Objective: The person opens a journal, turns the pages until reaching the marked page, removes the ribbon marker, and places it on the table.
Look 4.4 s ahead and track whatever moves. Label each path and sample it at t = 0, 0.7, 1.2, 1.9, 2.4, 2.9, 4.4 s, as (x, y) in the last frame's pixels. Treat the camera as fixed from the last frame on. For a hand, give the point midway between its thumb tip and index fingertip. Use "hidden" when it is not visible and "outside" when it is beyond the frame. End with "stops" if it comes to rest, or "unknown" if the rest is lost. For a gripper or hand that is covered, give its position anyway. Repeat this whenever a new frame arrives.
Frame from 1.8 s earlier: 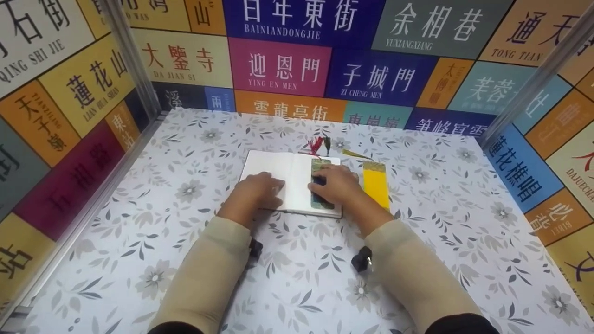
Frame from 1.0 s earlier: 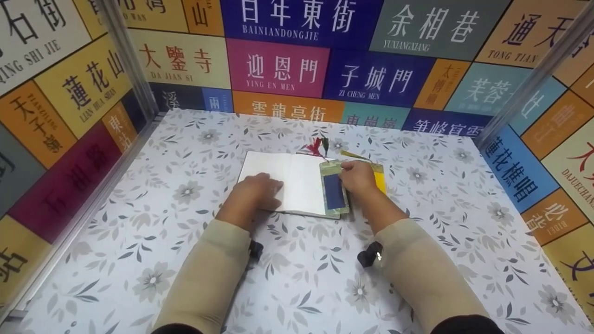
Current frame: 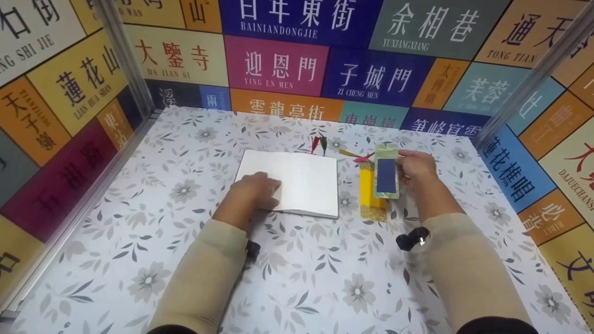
blue bookmark with green border and pink tassel: (386, 173) (402, 195) stops
right hand: (402, 152) (416, 173) (396, 162) (349, 166) (331, 183) (327, 202) (321, 172)

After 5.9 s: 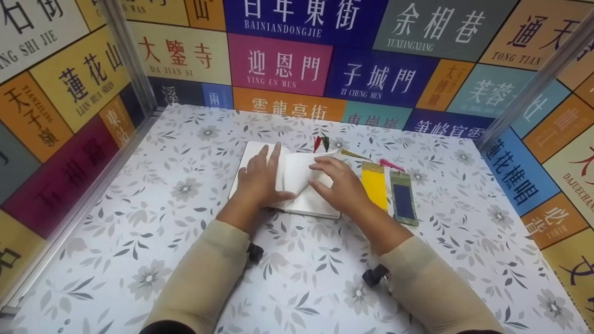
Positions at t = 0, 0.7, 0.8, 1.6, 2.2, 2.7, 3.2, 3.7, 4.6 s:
left hand: (293, 165) (295, 166) (296, 167) (290, 179) unknown
right hand: (314, 169) (325, 193) (326, 194) (328, 206) (328, 205) (331, 205) (330, 196) (313, 173) (307, 155)

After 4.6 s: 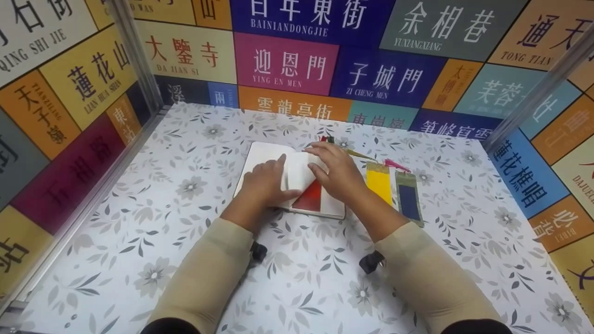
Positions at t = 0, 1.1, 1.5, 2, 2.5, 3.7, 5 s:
red bookmark with red tassel: (311, 193) (311, 193) (311, 193) (311, 193) (302, 182) (334, 187) (388, 174)
right hand: (312, 155) (311, 163) (303, 162) (303, 166) (302, 172) (344, 170) (407, 159)

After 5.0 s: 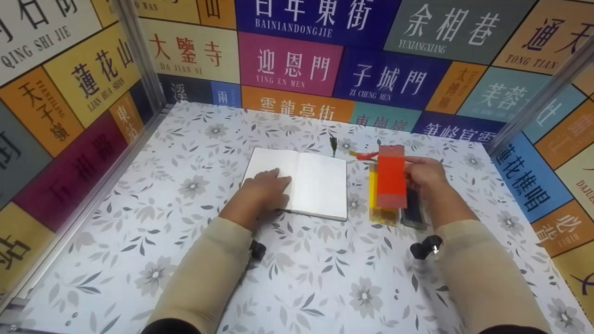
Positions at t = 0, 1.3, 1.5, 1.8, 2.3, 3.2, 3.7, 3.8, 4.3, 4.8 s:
red bookmark with red tassel: (393, 176) (429, 202) (438, 208) stops

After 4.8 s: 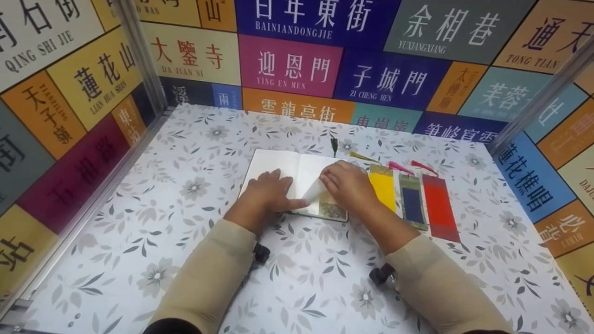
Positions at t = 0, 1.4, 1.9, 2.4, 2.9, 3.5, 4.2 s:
cream bookmark with green tassel: (330, 204) (330, 204) (330, 204) (327, 190) (329, 190) (337, 191) (340, 191)
right hand: (326, 173) (333, 173) (331, 173) (326, 176) (327, 179) (337, 179) (359, 173)

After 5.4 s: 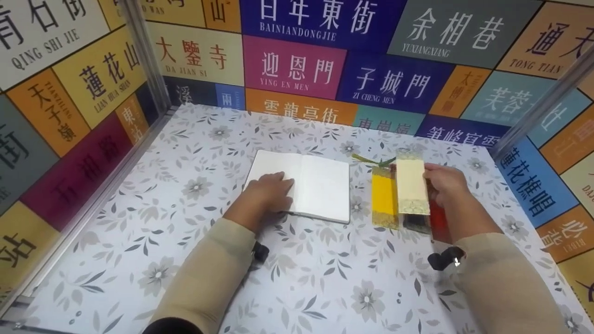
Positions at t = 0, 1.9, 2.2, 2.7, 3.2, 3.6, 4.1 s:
cream bookmark with green tassel: (412, 183) hidden (470, 219) stops
right hand: (429, 166) (444, 174) (421, 173) (377, 175) (342, 186) (334, 198) (334, 199)

